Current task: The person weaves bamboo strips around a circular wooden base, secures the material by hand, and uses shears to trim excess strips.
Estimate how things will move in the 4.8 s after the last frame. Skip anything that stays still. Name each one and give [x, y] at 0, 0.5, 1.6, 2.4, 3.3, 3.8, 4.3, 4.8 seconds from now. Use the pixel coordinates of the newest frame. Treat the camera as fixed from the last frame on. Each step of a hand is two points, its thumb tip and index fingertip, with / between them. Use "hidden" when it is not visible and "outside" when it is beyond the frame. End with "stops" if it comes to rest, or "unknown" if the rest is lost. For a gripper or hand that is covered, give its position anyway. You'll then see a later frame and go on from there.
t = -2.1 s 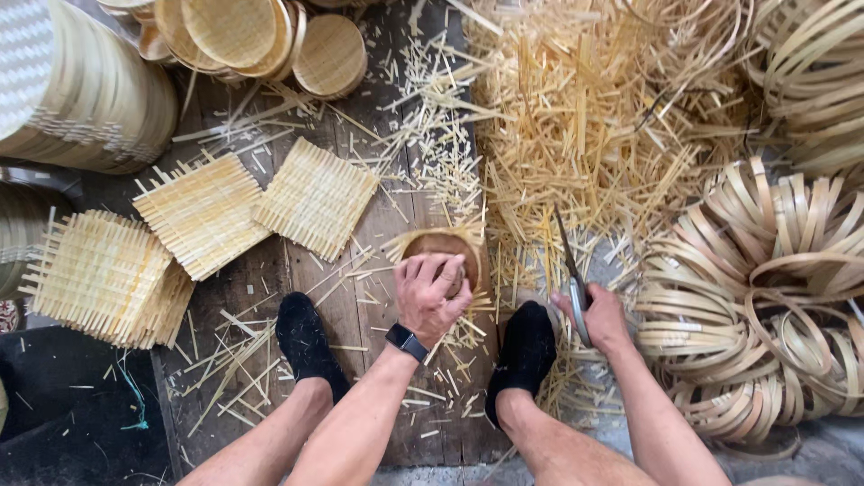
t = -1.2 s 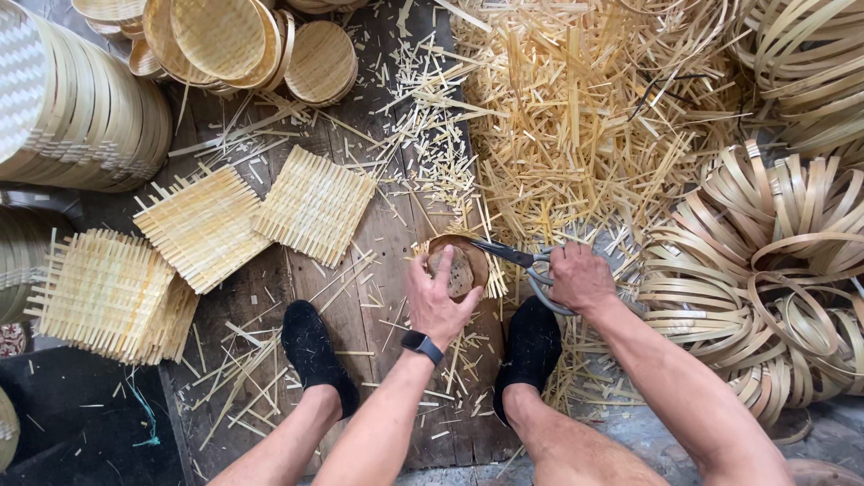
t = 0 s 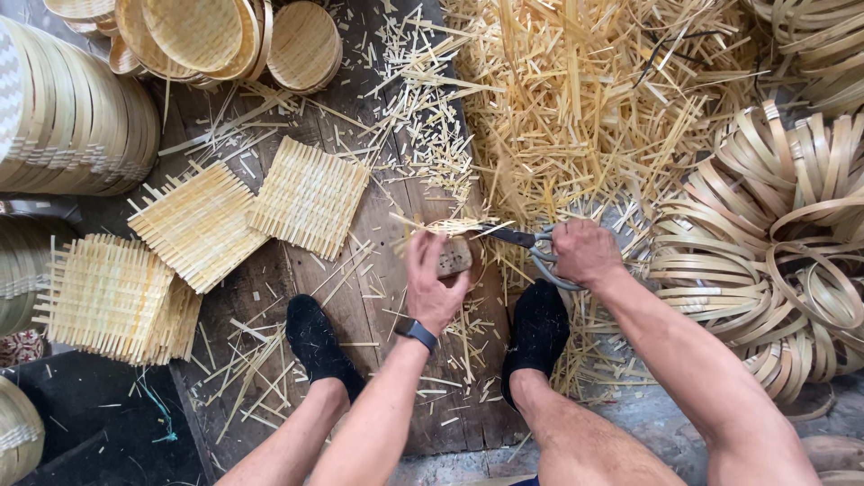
large metal shears: [527, 240] [522, 239] [517, 244] [520, 246] [526, 249] [519, 243] [513, 246] [582, 203]
round wooden mold with block handle: [452, 255] [452, 255] [455, 257] [460, 268] [459, 264] [463, 268] stops
small round woven bamboo dish: [448, 238] [451, 238] [452, 241] [458, 254] [458, 252] [461, 258] [460, 265] [465, 271]
left hand: [461, 273]/[440, 231] [466, 272]/[435, 235] [475, 281]/[466, 242] [456, 292]/[464, 246] [481, 285]/[476, 255] [477, 296]/[483, 272] [468, 306]/[472, 298] [467, 277]/[425, 246]
right hand: [560, 244]/[567, 240] [542, 249]/[561, 242] [540, 258]/[554, 239] [534, 263]/[560, 242] [535, 270]/[561, 243] [539, 262]/[559, 239] [535, 259]/[553, 243] [571, 248]/[598, 217]

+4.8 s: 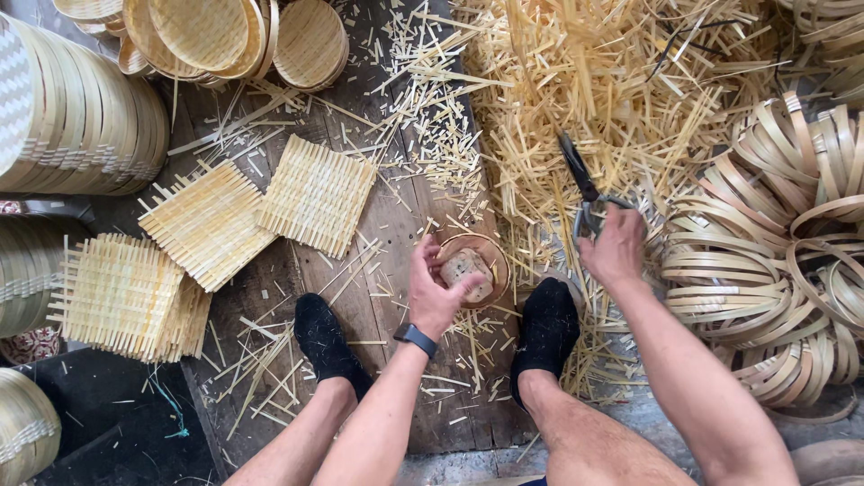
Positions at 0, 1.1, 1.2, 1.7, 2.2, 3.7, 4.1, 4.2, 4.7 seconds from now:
round wooden mold with block handle: [468, 270] [465, 262] [462, 261] [483, 269] [504, 275] hidden hidden hidden hidden
small round woven bamboo dish: [470, 267] [465, 263] [462, 263] [461, 257] [388, 229] hidden hidden hidden hidden
woven bamboo mat: [316, 196] [316, 196] [316, 196] [316, 196] [316, 196] [425, 241] [435, 253] [436, 251] [450, 240]
left hand: [472, 274]/[430, 243] [442, 281]/[449, 276] [442, 279]/[449, 274] [459, 261]/[454, 243] [344, 188]/[365, 197] [412, 288]/[426, 267] [406, 264]/[392, 251] [408, 258]/[403, 250] [394, 248]/[380, 234]
right hand: [579, 242]/[607, 210] [496, 270]/[497, 276] [493, 269]/[495, 274] [471, 282]/[495, 255] [520, 275]/[509, 268] [495, 232]/[478, 234] [473, 253]/[479, 244] [476, 252]/[483, 243] [704, 252]/[709, 249]

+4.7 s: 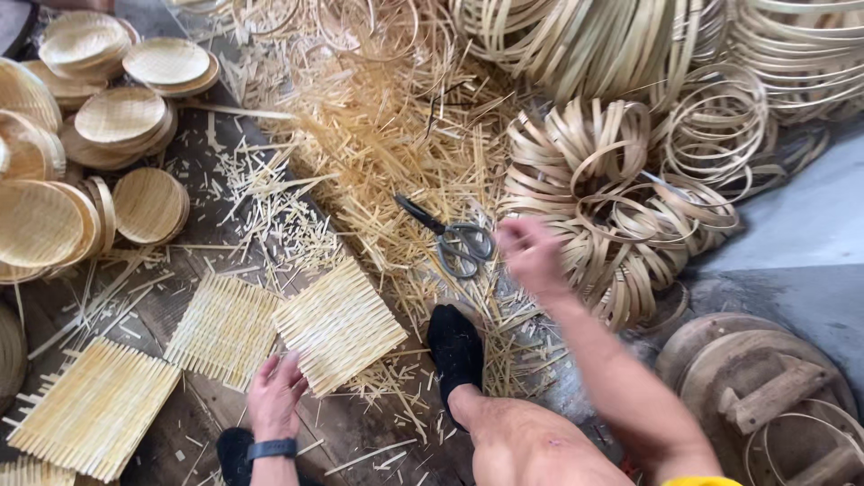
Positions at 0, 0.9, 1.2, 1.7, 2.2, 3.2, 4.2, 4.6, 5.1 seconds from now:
woven bamboo mat: [337, 325] outside stops
thin bamboo hoop: hidden [338, 413] [343, 424] [340, 436] [337, 413] [288, 326] [332, 317] stops
left hand: [294, 360]/[279, 355] [252, 373]/[267, 384] [247, 380]/[268, 387] [184, 349]/[252, 411] [195, 350]/[254, 385] [237, 340]/[255, 349] [303, 334]/[296, 336] stops
right hand: [499, 238]/[501, 234] [285, 387]/[274, 365] [269, 402]/[250, 398] [274, 412]/[267, 405] [275, 373]/[247, 378] [311, 303]/[319, 317] [355, 294]/[358, 287] stops

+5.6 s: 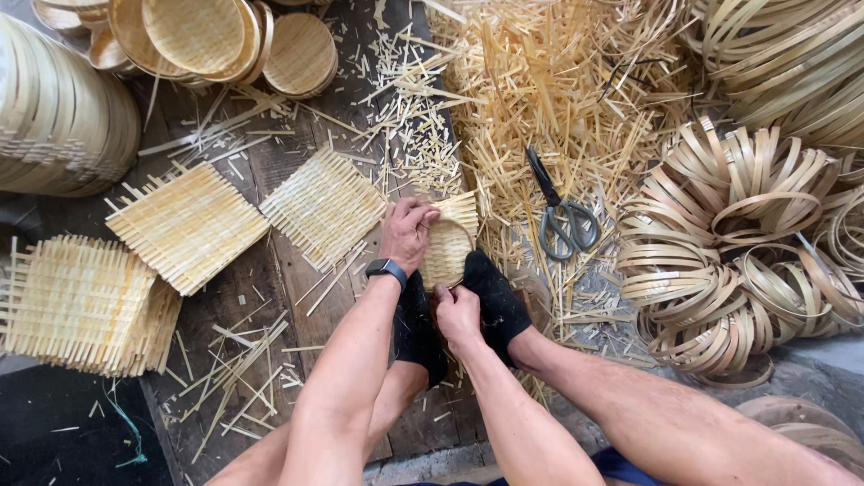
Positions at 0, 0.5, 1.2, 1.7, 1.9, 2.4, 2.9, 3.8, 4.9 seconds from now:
large metal shears: [553, 201] [553, 201] [553, 201] [541, 217] [548, 226] [521, 264] [520, 258] [501, 244] [519, 253]
round wooden mold with block handle: hidden hidden hidden [435, 267] [434, 246] [441, 254] [441, 254] [450, 256] [452, 257]
woven bamboo mat: [447, 243] [441, 238] [436, 258] [445, 259] [440, 230] [446, 239] stops
left hand: [435, 214]/[435, 210] [438, 207]/[432, 212] [417, 246]/[417, 230] [450, 292]/[430, 253] [445, 269]/[439, 229] [463, 276]/[428, 237] [462, 275]/[441, 235] [465, 272]/[440, 233] [458, 279]/[446, 237]
right hand: [436, 282]/[436, 295] [457, 219]/[468, 233] [630, 209]/[648, 211] [546, 260]/[564, 238] [549, 266]/[555, 253] [491, 285]/[498, 300] [524, 282]/[546, 256] [521, 262]/[537, 245] [528, 273]/[547, 250]

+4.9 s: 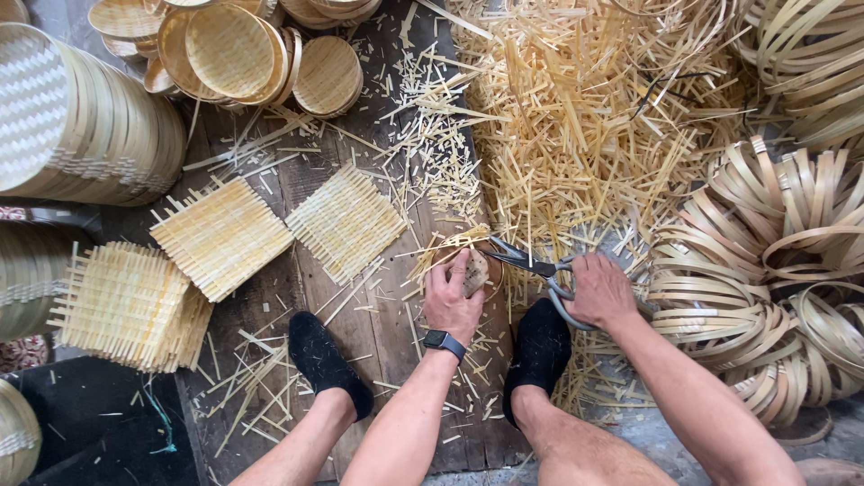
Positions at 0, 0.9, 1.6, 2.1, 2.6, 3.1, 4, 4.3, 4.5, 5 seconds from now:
large metal shears: [544, 269] [539, 261] [543, 255] [529, 264] [532, 263] [523, 262] [519, 259] [543, 253] [570, 231] [565, 230]
round wooden mold with block handle: [470, 270] [471, 275] [468, 279] [466, 277] [463, 277] [468, 281] [466, 280] [466, 283] [462, 288] [477, 300]
woven bamboo mat: [462, 255] [466, 261] [466, 264] [463, 265] [462, 265] [465, 271] [465, 274] [465, 279] [462, 285] [478, 291]
left hand: [476, 292]/[465, 249] [457, 300]/[483, 266] [479, 300]/[458, 251] [478, 304]/[455, 256] [471, 295]/[448, 256] [467, 300]/[470, 258] [471, 310]/[490, 282] [471, 298]/[462, 255] [438, 259]/[426, 255] [458, 267]/[458, 262]
right hand: [553, 290]/[576, 267] [562, 270]/[576, 265] [547, 278]/[577, 251] [563, 273]/[573, 265] [554, 277]/[569, 262] [544, 278]/[564, 262] [541, 277]/[559, 257] [568, 267]/[579, 265] [576, 266]/[604, 242] [498, 277]/[502, 277]

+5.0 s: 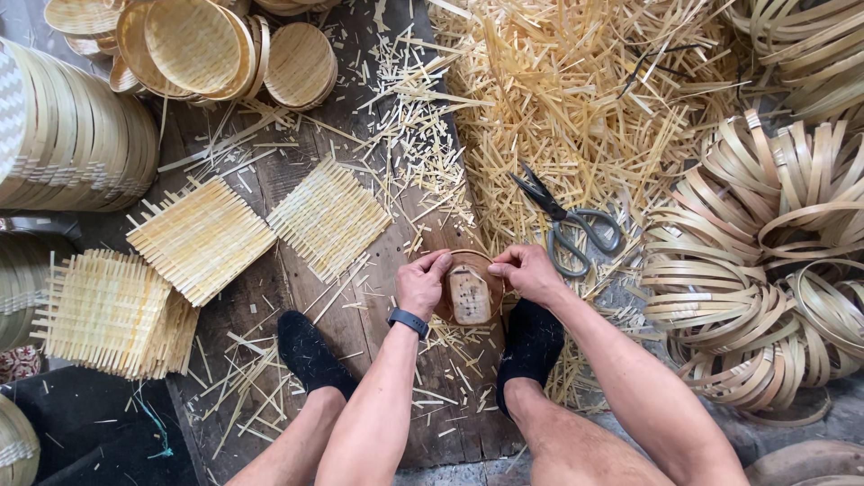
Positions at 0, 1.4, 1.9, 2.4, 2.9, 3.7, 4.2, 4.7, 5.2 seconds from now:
round wooden mold with block handle: [468, 290] [478, 290] [467, 286] [439, 273] [437, 271] hidden hidden hidden hidden
woven bamboo mat: [468, 281] [422, 289] hidden hidden hidden hidden hidden hidden hidden
pale woven bamboo mat: [329, 220] [329, 220] [329, 220] [325, 212] [333, 214] [438, 270] [448, 259] [438, 257] [438, 257]
thin bamboo hoop: hidden hidden hidden hidden hidden hidden hidden outside [644, 307]
left hand: [447, 257]/[447, 252] [401, 246]/[404, 266] [419, 240]/[427, 267] [355, 244]/[320, 206] [339, 241]/[338, 226] [408, 275]/[393, 263] [413, 266]/[404, 253] [376, 250]/[351, 239] [514, 276]/[538, 249]
right hand: [488, 266]/[493, 266] [490, 301]/[481, 290] [484, 307]/[469, 280] [464, 272]/[463, 255] [487, 257]/[481, 252] [468, 267]/[475, 260] [518, 252]/[531, 236] [863, 354]/outside [808, 342]/[761, 334]

